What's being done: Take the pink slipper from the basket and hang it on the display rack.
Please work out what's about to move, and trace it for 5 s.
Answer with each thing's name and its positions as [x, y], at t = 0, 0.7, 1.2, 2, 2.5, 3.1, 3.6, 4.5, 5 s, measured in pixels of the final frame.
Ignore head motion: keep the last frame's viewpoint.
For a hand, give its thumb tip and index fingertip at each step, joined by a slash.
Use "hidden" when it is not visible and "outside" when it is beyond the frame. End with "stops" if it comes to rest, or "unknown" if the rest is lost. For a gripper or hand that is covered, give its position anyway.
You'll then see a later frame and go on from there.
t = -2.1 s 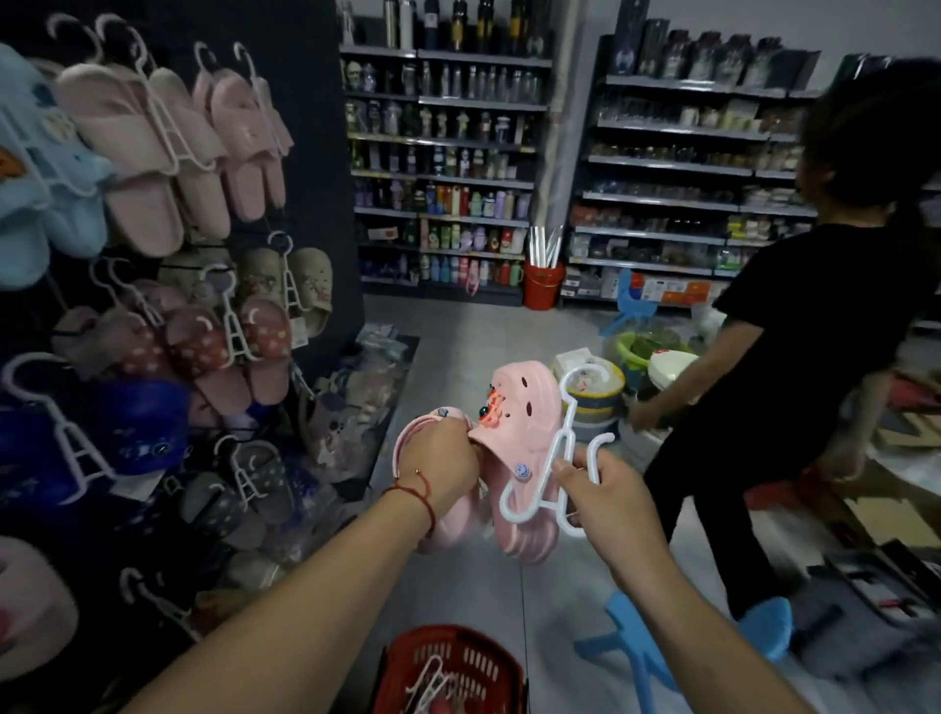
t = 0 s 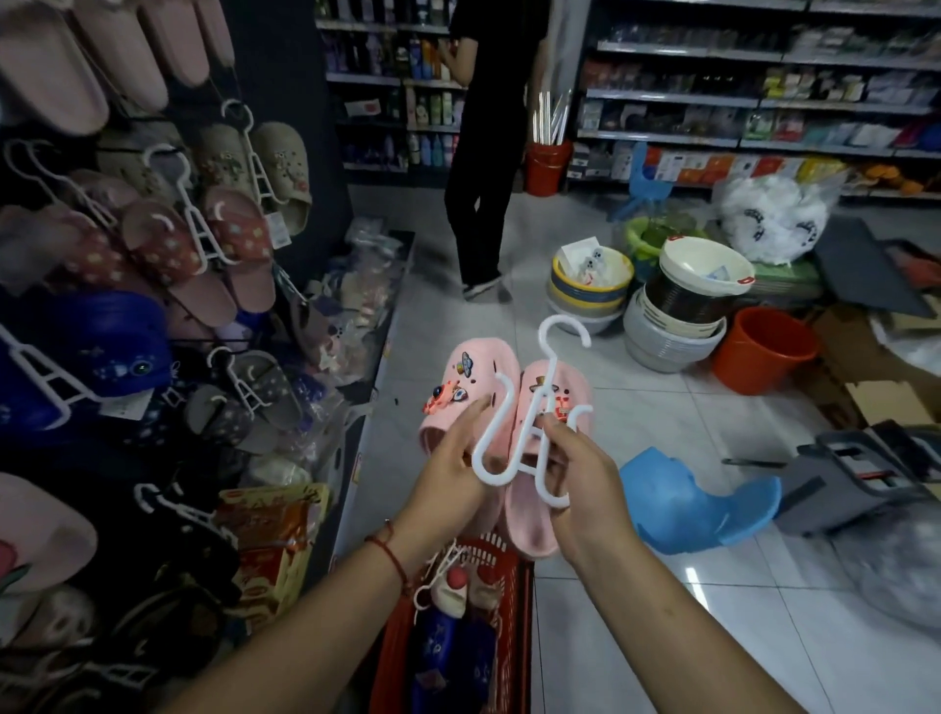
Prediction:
pair of pink clogs with charms: [493, 434] [504, 460] [487, 485] [502, 459] [497, 467] [482, 468] [477, 470] [530, 501] [545, 441]
white plastic shoe hanger: [537, 427] [545, 457] [513, 490] [531, 438] [522, 454] [502, 484] [509, 478] [545, 486] [560, 429]
left hand: [509, 451]/[496, 404] [470, 458]/[473, 492] [437, 444]/[423, 481] [461, 491]/[435, 505] [498, 470]/[513, 481] [472, 490]/[471, 486] [473, 496]/[471, 494] [532, 510]/[533, 506] [538, 458]/[540, 444]
right hand: [537, 421]/[523, 424] [549, 457]/[534, 453] [519, 480]/[511, 496] [532, 437]/[525, 450] [537, 436]/[518, 454] [556, 454]/[554, 424] [544, 460]/[522, 440] [604, 511]/[578, 490] [654, 535]/[659, 455]

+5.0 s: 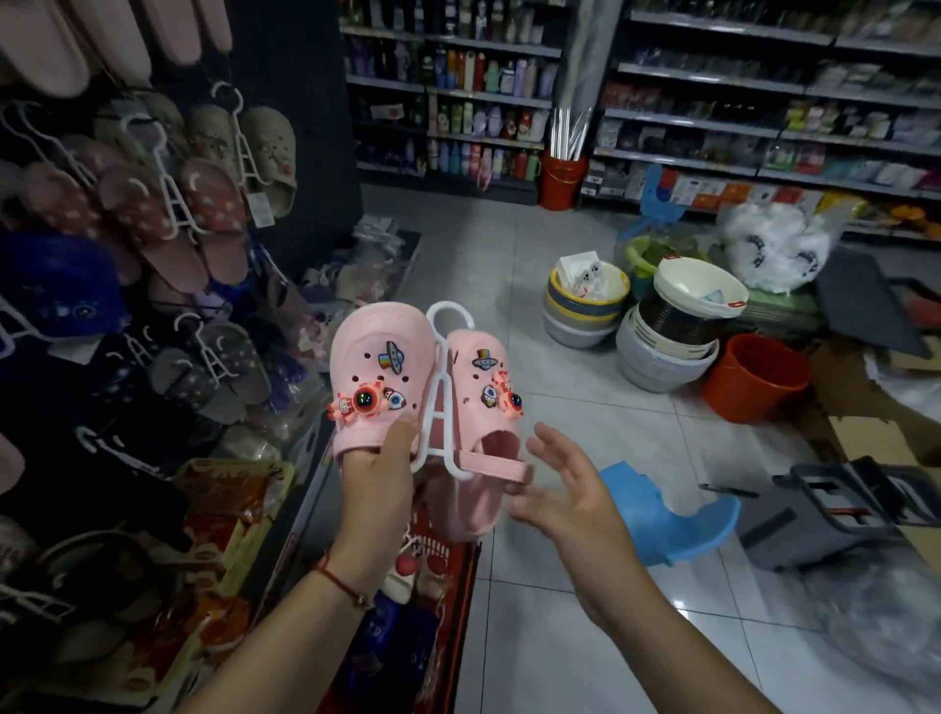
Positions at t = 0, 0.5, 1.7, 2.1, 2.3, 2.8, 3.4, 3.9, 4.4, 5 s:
pair of pink clogs with charms: [423, 405] [391, 357] [276, 416] [162, 571] [7, 697] outside outside outside outside outside
white plastic shoe hanger: [440, 395] [410, 347] [279, 396] [127, 564] outside outside outside outside outside outside
left hand: [413, 419]/[420, 407] [357, 357]/[382, 365] [249, 440]/[146, 430] [72, 599]/outside outside outside outside outside outside [79, 658]/[78, 589]
right hand: [511, 503]/[528, 427] [435, 383]/[452, 345] [221, 318]/[232, 325] outside outside outside outside outside outside [116, 596]/[121, 561]

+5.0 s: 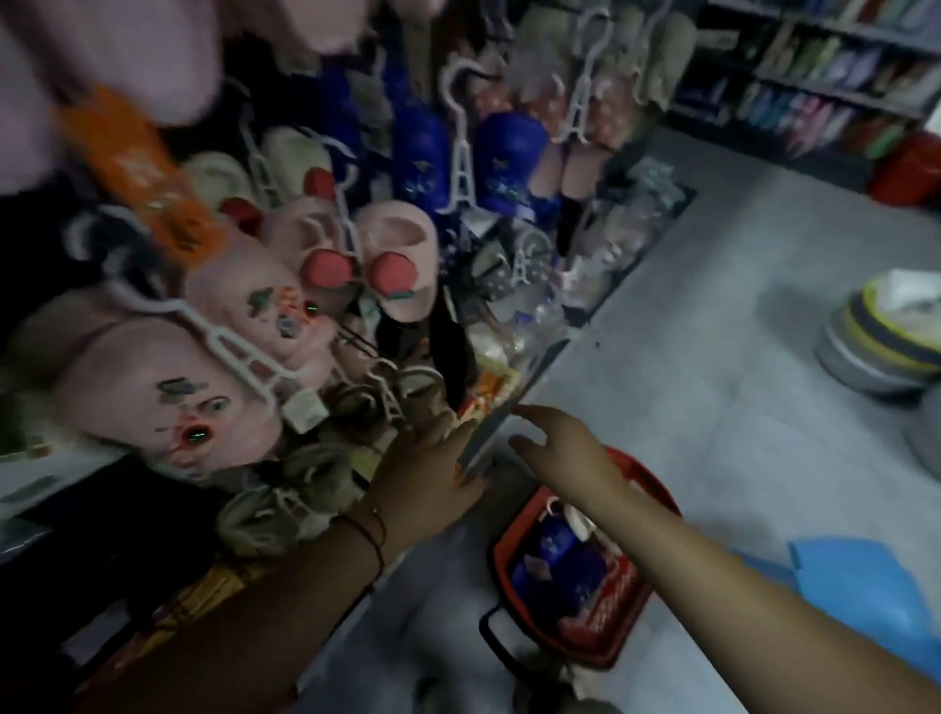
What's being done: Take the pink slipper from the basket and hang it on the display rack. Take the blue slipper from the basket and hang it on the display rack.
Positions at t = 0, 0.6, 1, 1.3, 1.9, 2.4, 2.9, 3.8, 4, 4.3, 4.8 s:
pair of dark blue clogs with charms: [556, 571] [556, 571] [556, 571] [556, 571] [561, 565] [572, 552] [602, 517] [827, 244] [887, 236] [898, 264] [872, 280]
white plastic shoe hanger: hidden hidden hidden [614, 551] [614, 551] [616, 559] [661, 531] outside outside outside outside
left hand: [491, 471]/[478, 416] [612, 543]/[599, 500] [605, 540]/[598, 516] [570, 564]/[559, 560] [563, 567]/[557, 579] [562, 560]/[564, 554] [591, 532]/[586, 524] [841, 305]/[843, 261] [875, 305]/[876, 270] [918, 311]/[893, 296] [867, 295]/[870, 303]
right hand: [514, 438]/[509, 411] [702, 563]/[695, 552] [667, 550]/[659, 547] [604, 561]/[602, 565] [579, 583]/[567, 585] [594, 571]/[580, 577] [626, 537]/[610, 548] [879, 306]/[884, 322] outside outside outside

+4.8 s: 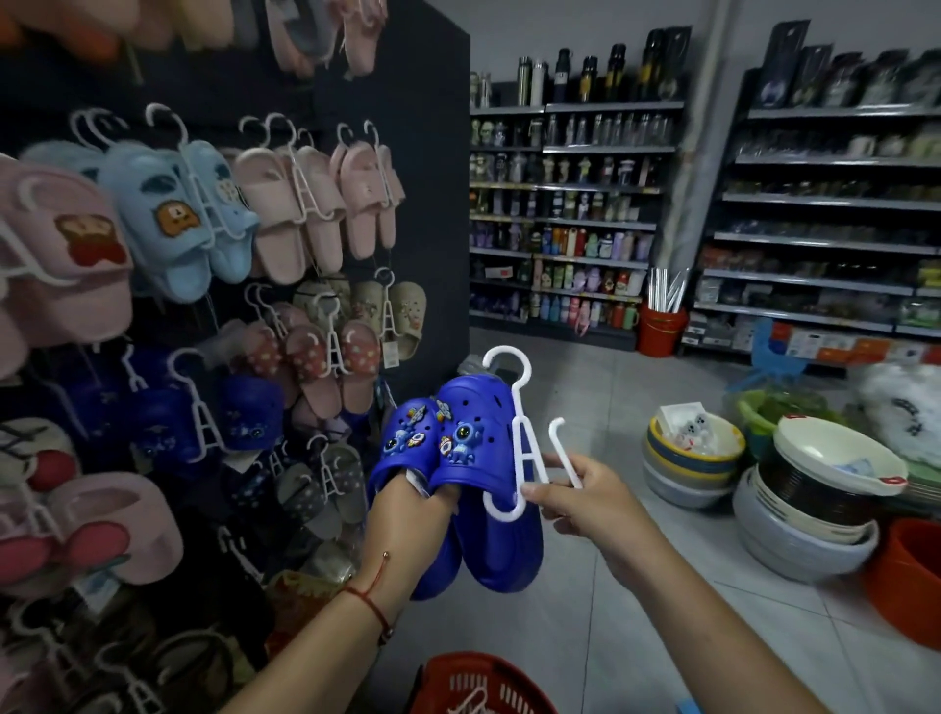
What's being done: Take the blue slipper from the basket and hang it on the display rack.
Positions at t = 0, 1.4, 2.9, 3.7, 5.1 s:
pair of dark blue clogs with charms: [459, 464] [465, 409] [482, 390] [494, 409] [442, 449]
white plastic shoe hanger: [522, 434] [484, 391] [535, 371] [532, 358] [451, 448]
left hand: [450, 477]/[456, 482] [410, 428]/[462, 430] [442, 410]/[432, 449] [450, 439]/[413, 396] [421, 475]/[431, 483]
right hand: [523, 489]/[532, 464] [479, 442]/[465, 434] [534, 411]/[528, 405] [536, 386]/[538, 393] [491, 423]/[478, 406]

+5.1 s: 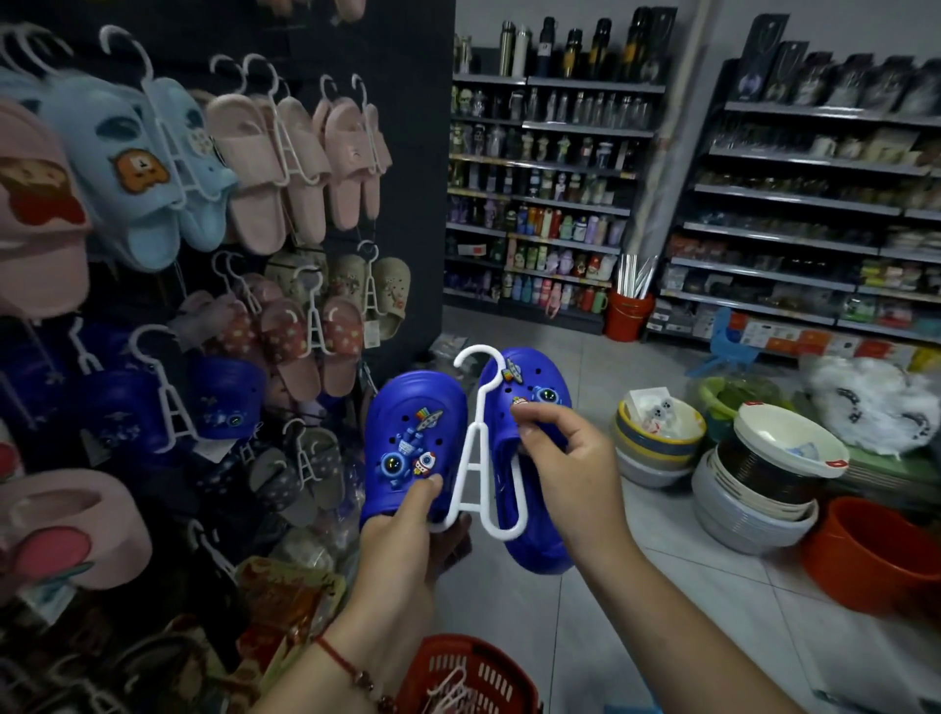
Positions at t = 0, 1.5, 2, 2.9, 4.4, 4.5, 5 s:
pair of dark blue clogs with charms: [463, 449] [432, 491] [373, 544] [238, 477] [177, 429] [178, 428] [191, 431]
white plastic shoe hanger: [476, 449] [467, 463] [418, 502] [262, 428] [207, 397] stops
left hand: [442, 477]/[453, 486] [447, 496]/[436, 495] [402, 547]/[359, 567] [270, 429]/[195, 413] [185, 411]/[94, 394] [183, 414]/[95, 392] [264, 475]/[229, 436]
right hand: [524, 424]/[513, 407] [461, 428]/[480, 453] [407, 472]/[419, 494] [233, 401]/[277, 403] [189, 368]/[202, 388] [198, 371]/[203, 377] [326, 455]/[319, 450]

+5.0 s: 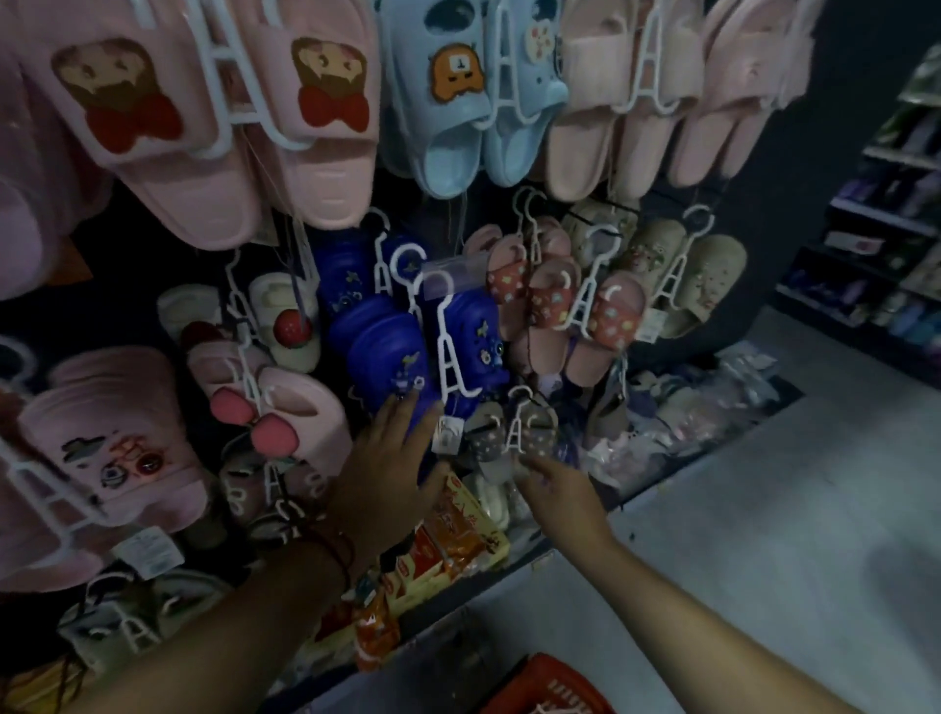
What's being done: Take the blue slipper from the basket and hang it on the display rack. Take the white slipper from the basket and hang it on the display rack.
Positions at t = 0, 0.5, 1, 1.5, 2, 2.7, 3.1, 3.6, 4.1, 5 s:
white plastic shoe hanger: outside outside outside outside outside [557, 693] [674, 622] [883, 563] outside outside
left hand: [446, 462]/[435, 401] outside/[532, 699] outside outside outside outside outside/[656, 667] [776, 683]/[808, 607] [795, 691]/[898, 649] [853, 593]/outside
right hand: [518, 473]/[516, 456] outside outside outside outside outside outside/[752, 704] outside outside outside

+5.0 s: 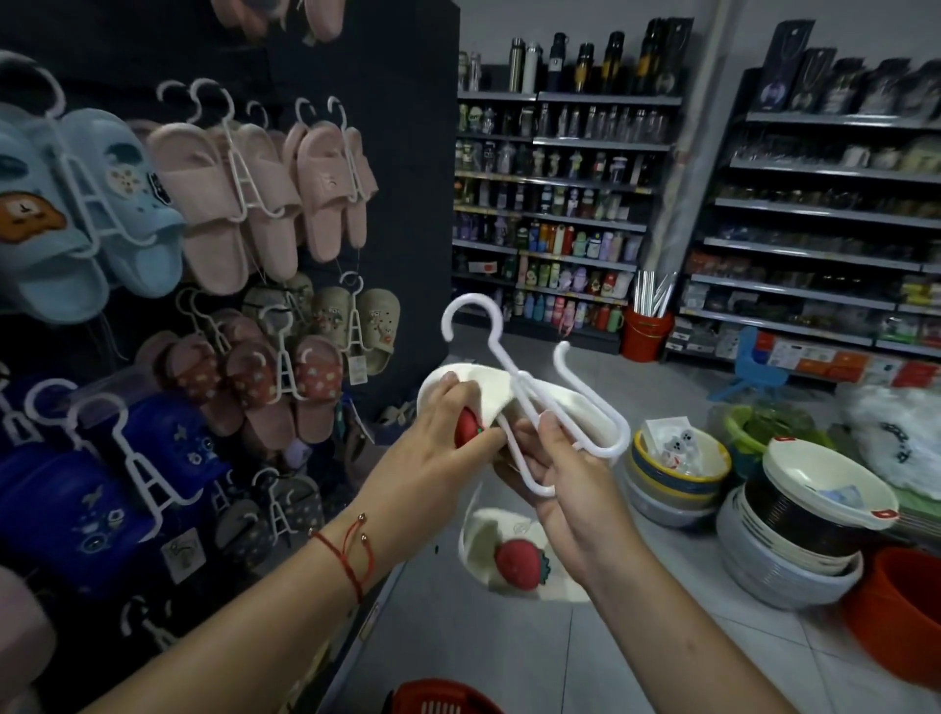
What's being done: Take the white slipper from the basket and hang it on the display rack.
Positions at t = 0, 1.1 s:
pair of white strawberry slippers: [500, 471] [465, 474]
white plastic shoe hanger: [532, 397] [553, 425]
left hand: [455, 472]/[493, 440] [486, 464]/[459, 405]
right hand: [541, 417]/[512, 418] [565, 437]/[523, 442]

